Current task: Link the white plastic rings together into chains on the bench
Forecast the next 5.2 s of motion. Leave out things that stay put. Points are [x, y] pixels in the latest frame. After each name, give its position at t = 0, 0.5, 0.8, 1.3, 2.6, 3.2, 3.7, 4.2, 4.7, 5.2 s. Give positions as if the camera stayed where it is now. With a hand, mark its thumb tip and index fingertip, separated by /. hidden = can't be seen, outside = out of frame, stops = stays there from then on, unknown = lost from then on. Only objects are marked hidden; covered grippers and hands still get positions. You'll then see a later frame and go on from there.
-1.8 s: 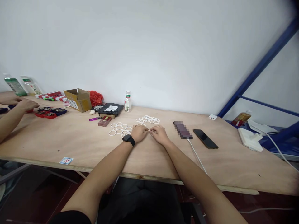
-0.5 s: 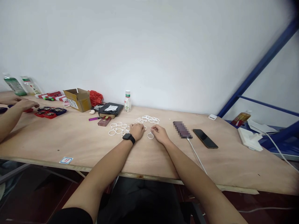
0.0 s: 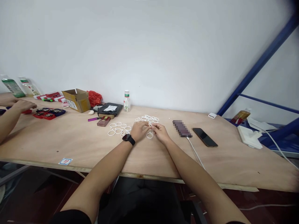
white plastic ring: [150, 126] [148, 126] [147, 128] [145, 134] hidden hidden hidden hidden hidden hidden
white plastic ring: hidden hidden hidden [155, 123] [149, 124] [150, 125] [144, 131] hidden hidden hidden
white plastic ring: hidden hidden hidden hidden hidden hidden [155, 119] [151, 125] [150, 127] [149, 129]
left hand: [150, 127]/[150, 126] [149, 125]/[150, 125] [146, 125]/[148, 126] [147, 128]/[145, 130] [147, 126]/[147, 123] [149, 126]/[149, 127] [142, 129]/[143, 128] [148, 130]/[148, 126] [150, 126]/[150, 125] [147, 125]/[149, 126]
right hand: [151, 126]/[150, 126] [149, 128]/[148, 128] [156, 124]/[155, 121] [156, 125]/[154, 119] [151, 127]/[150, 121] [150, 127]/[148, 123] [159, 124]/[157, 117] [153, 127]/[152, 125] [151, 126]/[150, 125] [149, 126]/[148, 128]

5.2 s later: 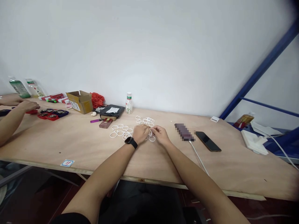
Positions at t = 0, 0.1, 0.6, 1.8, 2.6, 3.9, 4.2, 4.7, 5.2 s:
white plastic ring: hidden hidden hidden hidden hidden [153, 127] [147, 132] [147, 132] [148, 129]
left hand: [148, 128]/[151, 129] [145, 126]/[147, 126] [148, 132]/[146, 131] [148, 130]/[146, 129] [146, 124]/[143, 123] [148, 129]/[149, 123] [142, 128]/[141, 129] [142, 131]/[140, 133] [148, 133]/[145, 130]
right hand: [151, 129]/[150, 130] [149, 131]/[146, 130] [152, 130]/[150, 124] [155, 127]/[152, 126] [152, 131]/[150, 130] [156, 126]/[154, 126] [151, 132]/[150, 132] [152, 131]/[150, 131] [153, 130]/[151, 128]

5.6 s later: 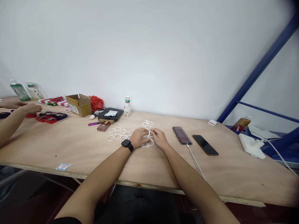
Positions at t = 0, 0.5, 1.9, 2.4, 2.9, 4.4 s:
left hand: [150, 138]/[150, 135] [151, 139]/[150, 136] [147, 135]/[144, 136] [148, 131]/[147, 132] [146, 132]/[146, 131] [146, 130]/[146, 129]

